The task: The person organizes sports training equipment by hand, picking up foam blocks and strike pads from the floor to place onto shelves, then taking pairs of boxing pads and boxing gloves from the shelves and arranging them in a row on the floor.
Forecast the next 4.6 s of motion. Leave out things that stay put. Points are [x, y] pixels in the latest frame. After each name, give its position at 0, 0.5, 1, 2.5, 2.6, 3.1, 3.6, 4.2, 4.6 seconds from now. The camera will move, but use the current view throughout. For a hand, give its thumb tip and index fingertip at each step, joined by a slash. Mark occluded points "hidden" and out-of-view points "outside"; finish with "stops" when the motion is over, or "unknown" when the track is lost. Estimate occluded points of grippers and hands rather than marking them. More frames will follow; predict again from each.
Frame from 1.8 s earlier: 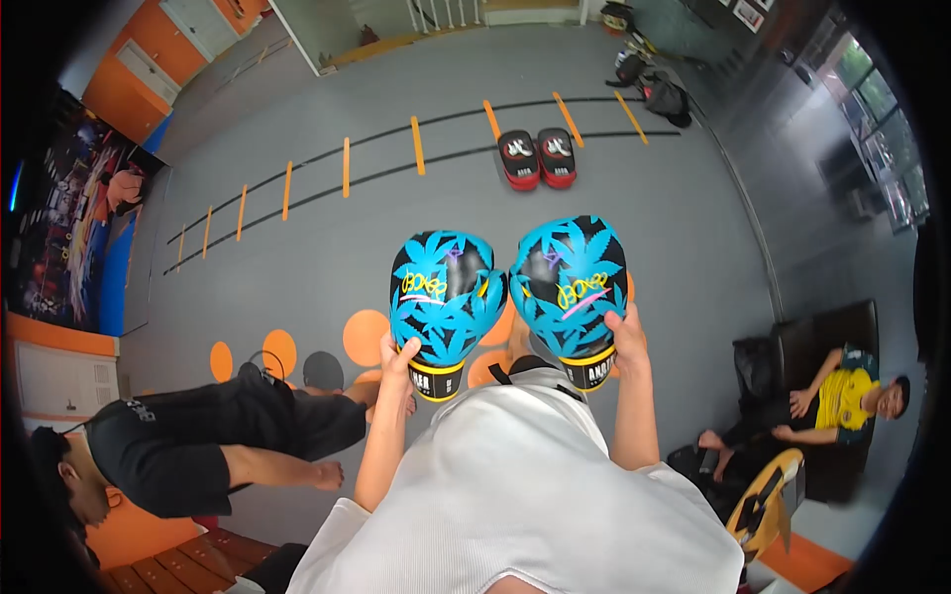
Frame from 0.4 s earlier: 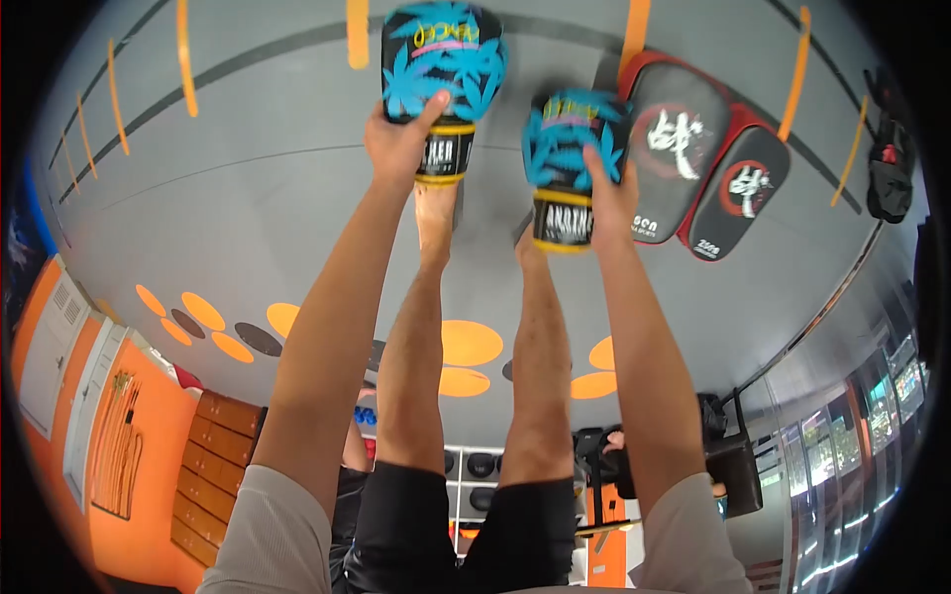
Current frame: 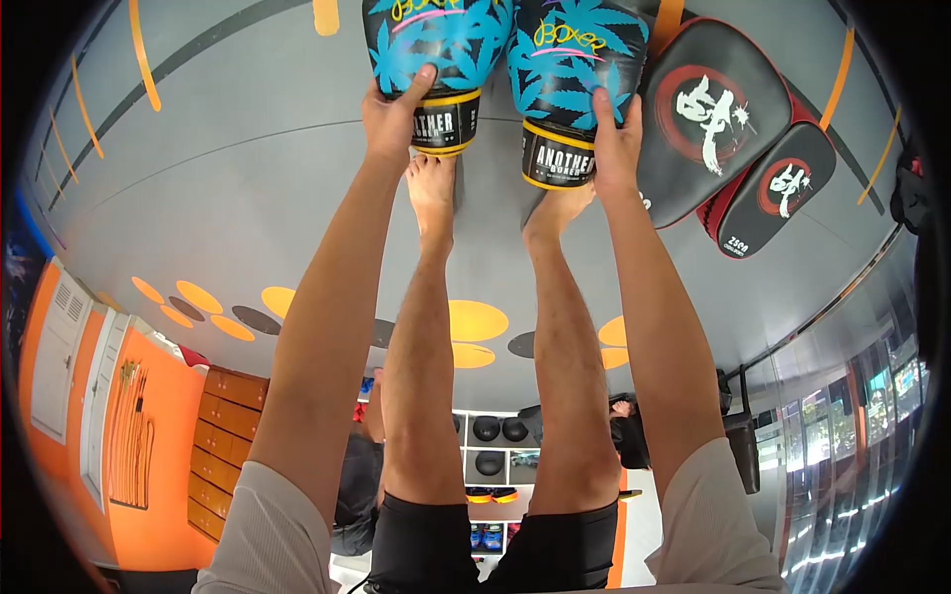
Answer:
blue leaf-patterned boxing glove: [441, 59] outside [681, 32] stops
blue leaf-patterned boxing glove: [574, 82] [756, 47] stops
left hand: [432, 71]/[409, 70] outside unknown
right hand: [599, 92]/[611, 79] [829, 65]/[837, 64] unknown

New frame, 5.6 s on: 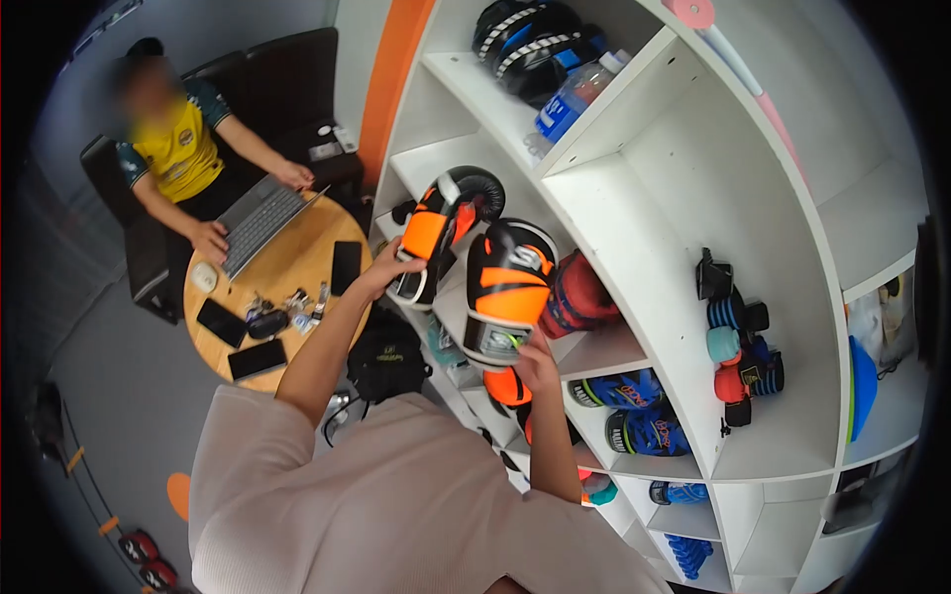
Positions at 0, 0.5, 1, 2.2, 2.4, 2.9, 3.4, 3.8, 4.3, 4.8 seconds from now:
black and orange boxing glove: [441, 230] [422, 433] [397, 573] hidden hidden hidden hidden outside outside hidden
black and orange boxing glove: [508, 290] [521, 451] [470, 569] hidden hidden hidden hidden outside outside outside
left hand: [424, 264]/[419, 242] [417, 524]/[442, 485] outside unknown
right hand: [519, 347]/[520, 312] [564, 500]/[526, 480] outside unknown

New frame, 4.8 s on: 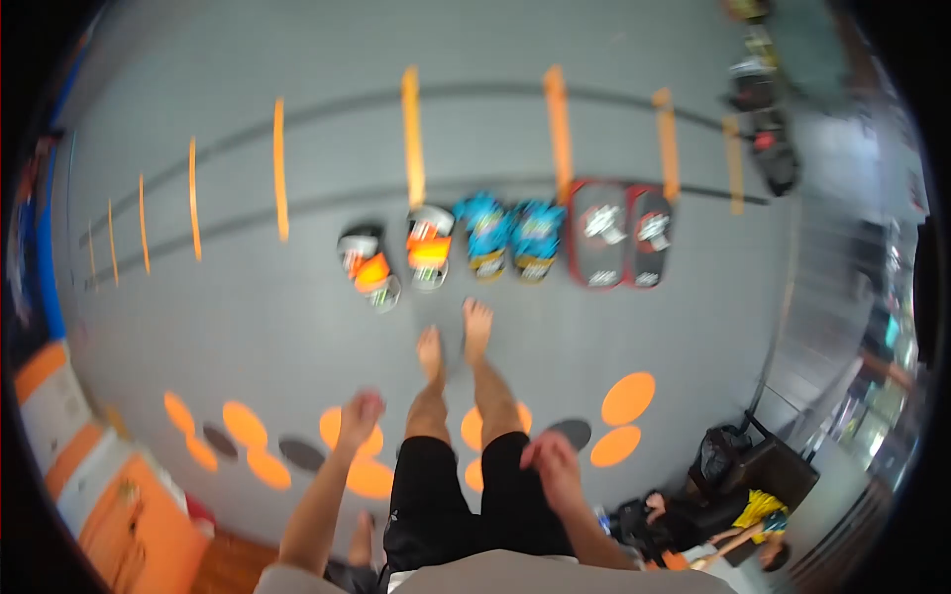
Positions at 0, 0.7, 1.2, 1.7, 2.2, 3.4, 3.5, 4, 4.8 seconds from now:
left hand: [378, 403]/[376, 398] outside outside outside outside outside outside outside outside
right hand: [543, 442]/[533, 444] outside outside outside outside outside outside outside outside

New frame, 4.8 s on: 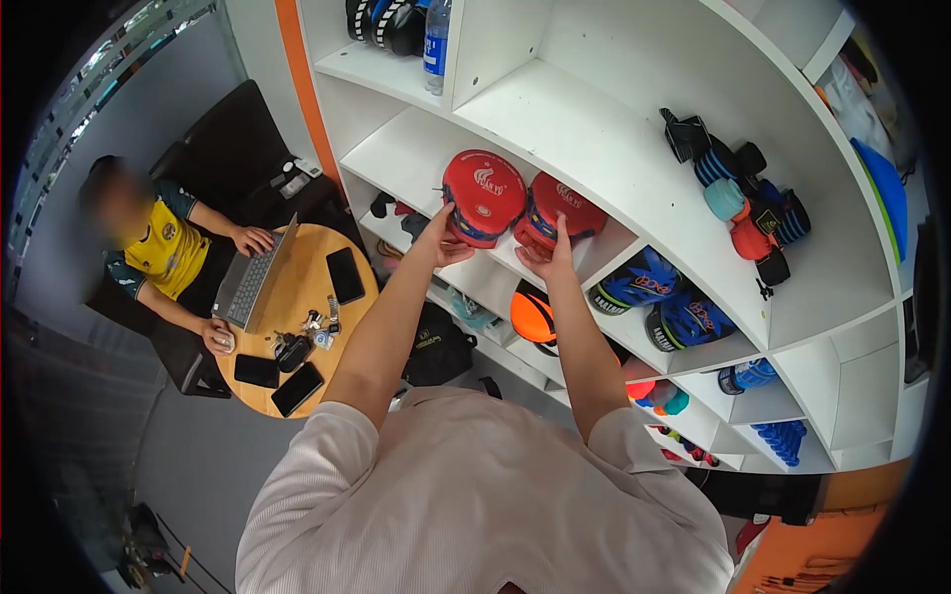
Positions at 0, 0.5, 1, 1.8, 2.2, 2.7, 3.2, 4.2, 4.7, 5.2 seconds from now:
red focus mitt: [483, 195] [466, 204] [447, 345] outside outside outside outside outside outside outside
red focus mitt: [563, 212] [535, 241] [562, 352] [452, 576] outside outside outside outside stops
left hand: [453, 198]/[470, 229] [450, 237]/[455, 238] [429, 418]/[434, 406] outside outside outside outside outside outside outside
right hand: [561, 215]/[543, 235] [531, 289]/[519, 280] [586, 423]/[573, 396] outside outside outside outside outside stops

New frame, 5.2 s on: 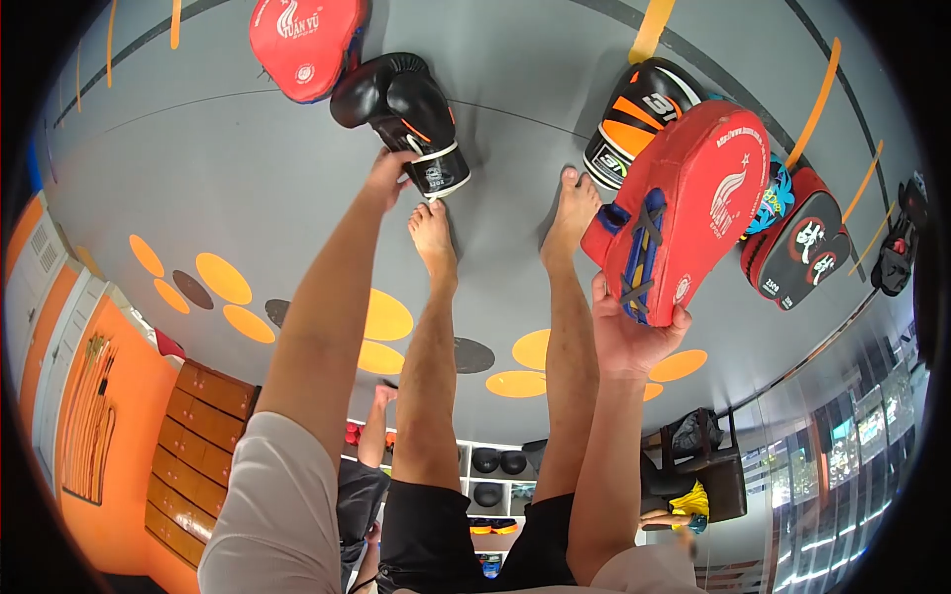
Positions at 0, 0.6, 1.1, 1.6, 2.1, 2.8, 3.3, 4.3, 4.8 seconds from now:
black and orange boxing glove: [404, 119] [571, 81] [568, 99] [568, 99] [568, 99] [568, 99] [568, 99] [568, 99] hidden
red focus mitt: [306, 36] [306, 36] [306, 36] [292, 40] [324, 67] [257, 119] [257, 119] hidden hidden
red focus mitt: [687, 208] [736, 223] [732, 187] [379, 86] [425, 85] [425, 85] [425, 85] hidden hidden
left hand: [410, 154]/[404, 144] [577, 131]/[551, 104] [493, 92]/[458, 85] [295, 74]/[312, 79] [325, 107]/[335, 113] [310, 573]/[314, 558] unknown
right hand: [687, 305]/[667, 250] [724, 308]/[705, 261] [718, 290]/[697, 240] [422, 169]/[462, 144] [442, 173]/[474, 163] outside outside outside outside

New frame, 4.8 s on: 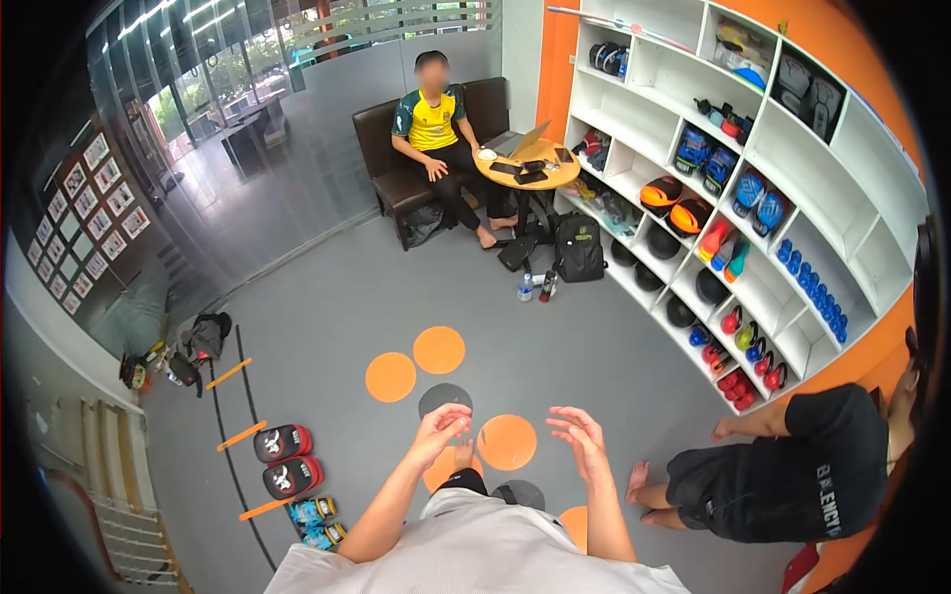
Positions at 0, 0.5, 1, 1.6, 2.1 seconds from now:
left hand: [465, 419]/[469, 411] [453, 292]/[459, 289] [493, 223]/[503, 215] [570, 184]/[577, 182] [599, 143]/[602, 142]
right hand: [571, 425]/[562, 411] [568, 312]/[562, 311] [587, 230]/[582, 232] [602, 167]/[597, 168] [644, 155]/[640, 157]

